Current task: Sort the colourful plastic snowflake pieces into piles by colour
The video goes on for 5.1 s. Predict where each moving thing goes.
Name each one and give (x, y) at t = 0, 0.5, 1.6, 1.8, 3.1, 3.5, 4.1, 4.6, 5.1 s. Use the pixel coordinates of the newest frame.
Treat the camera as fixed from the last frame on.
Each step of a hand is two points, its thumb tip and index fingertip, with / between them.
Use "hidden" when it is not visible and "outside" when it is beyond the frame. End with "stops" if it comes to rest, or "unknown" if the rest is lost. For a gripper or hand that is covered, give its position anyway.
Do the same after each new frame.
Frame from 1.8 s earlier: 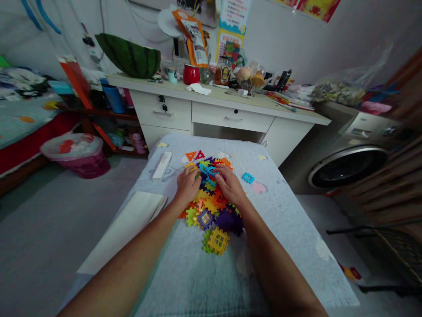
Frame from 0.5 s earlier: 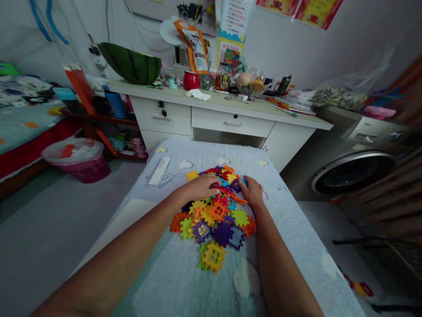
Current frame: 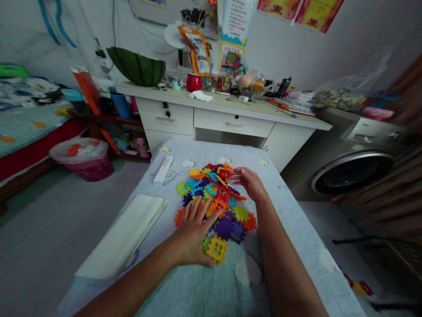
yellow plastic snowflake piece: hidden hidden hidden hidden (229, 177) (229, 177) (228, 179) (229, 179) (247, 168)
solid red plastic snowflake piece: hidden hidden hidden hidden (241, 178) (233, 190) stops
left hand: (211, 266)/(221, 212) (211, 237)/(219, 204) (206, 208)/(206, 198) (206, 207)/(206, 198) (198, 201)/(200, 196) stops
right hand: (241, 170)/(235, 171) (223, 171)/(224, 170) (235, 182)/(232, 182) (239, 180)/(235, 179) (244, 176)/(245, 176) (241, 180)/(238, 181) (233, 183)/(230, 174) (231, 185)/(229, 176) (251, 168)/(253, 167)

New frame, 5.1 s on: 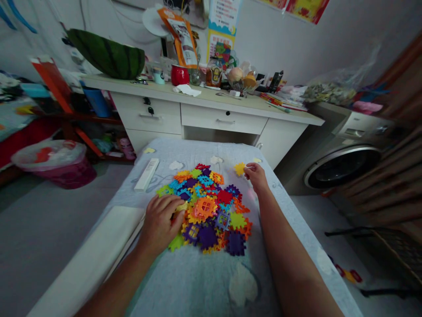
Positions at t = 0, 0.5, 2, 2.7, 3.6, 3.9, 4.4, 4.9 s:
yellow plastic snowflake piece: (240, 169) (249, 159) stops
purple plastic window piece: (233, 191) (233, 191) (233, 191) (231, 184) (233, 175) stops
folded white cloth: (92, 257) (92, 257) (92, 257) (106, 258) (113, 250) (112, 253) stops
left hand: (182, 211)/(185, 205) (181, 211)/(183, 205) (163, 203)/(162, 199) (138, 220)/(133, 211) (132, 225)/(124, 213) (129, 221)/(120, 208) (123, 234)/(126, 214) (128, 227)/(127, 207)
right hand: (244, 168)/(247, 167) (251, 161)/(253, 158) (241, 165)/(243, 161) (228, 190)/(227, 186) (238, 179)/(235, 177) (237, 184)/(234, 174) stops

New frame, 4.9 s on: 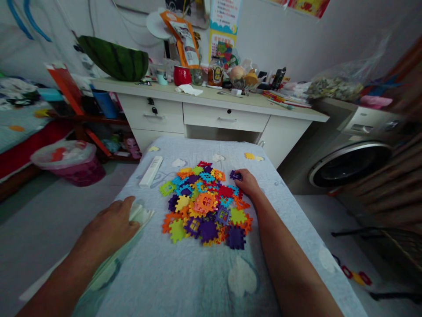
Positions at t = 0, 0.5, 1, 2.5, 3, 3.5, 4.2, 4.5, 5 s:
purple plastic window piece: (235, 175) (235, 175) (224, 158) stops
folded white cloth: (117, 242) (117, 243) hidden hidden hidden (108, 241) (108, 240) (112, 240) (111, 240)
black smartphone: hidden hidden hidden hidden hidden (94, 225) (92, 227) (87, 233) (80, 233)
left hand: (134, 219)/(133, 200) (127, 212)/(131, 202) unknown
right hand: (238, 181)/(235, 173) (237, 180)/(235, 173) (227, 162)/(223, 159) (254, 169)/(259, 166) (253, 172)/(259, 169) stops

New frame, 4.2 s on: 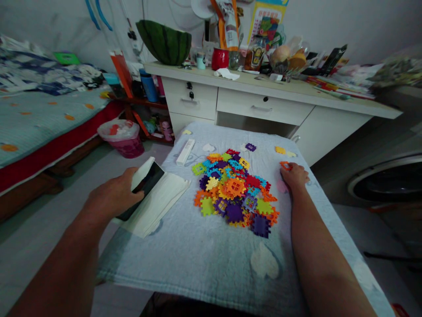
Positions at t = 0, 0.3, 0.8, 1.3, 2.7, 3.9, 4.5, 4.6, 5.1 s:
folded white cloth: (154, 201) (157, 201) (157, 201) (156, 201) (157, 201) (157, 201) (159, 201) (163, 199) (162, 192)
left hand: (144, 189)/(136, 171) (140, 184)/(134, 169) (131, 177)/(134, 170) (134, 178)/(137, 171) (135, 178)/(137, 171) (136, 180)/(140, 172) (154, 192)/(157, 178) (158, 194)/(160, 179) (164, 196)/(171, 183)
right hand: (283, 168)/(289, 165) (283, 168)/(289, 165) (283, 169)/(289, 165) (282, 169)/(288, 165) (282, 169)/(286, 167) (283, 168)/(286, 166) (271, 172)/(272, 166) (264, 177)/(264, 170) (256, 188)/(253, 179)

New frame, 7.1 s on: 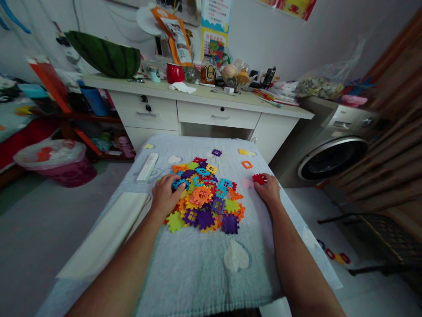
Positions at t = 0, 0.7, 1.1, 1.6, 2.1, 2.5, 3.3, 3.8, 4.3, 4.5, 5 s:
light blue plastic snowflake piece: (225, 184) (225, 184) (225, 183) (226, 183) (239, 177) (262, 188) (264, 195) (265, 196) stops
right hand: (256, 182)/(260, 176) (252, 180)/(254, 175) (233, 186)/(229, 177) (233, 187)/(229, 178) (245, 179)/(245, 178) (267, 184)/(263, 182) (261, 199)/(264, 192) (247, 188)/(247, 183) (228, 199)/(218, 190) (226, 200)/(220, 193) (243, 185)/(240, 192)

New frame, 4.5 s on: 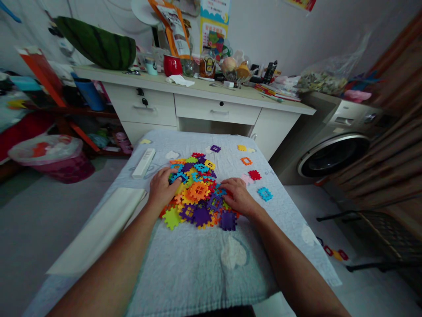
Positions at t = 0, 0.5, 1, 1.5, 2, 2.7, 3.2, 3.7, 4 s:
light blue plastic snowflake piece: (221, 191) (222, 189) (223, 189) (259, 180) (266, 191) stops
red plastic window piece: (233, 187) (233, 187) (233, 187) (233, 187) (233, 187) (233, 187) (234, 186) (257, 173) (266, 167)
right hand: (224, 196)/(218, 189) (241, 181)/(239, 188) (223, 195)/(220, 189) (262, 179)/(261, 175) (271, 188)/(269, 186) (252, 187)/(253, 181) (236, 190)/(231, 181) (258, 175)/(258, 172) (268, 168)/(265, 166)

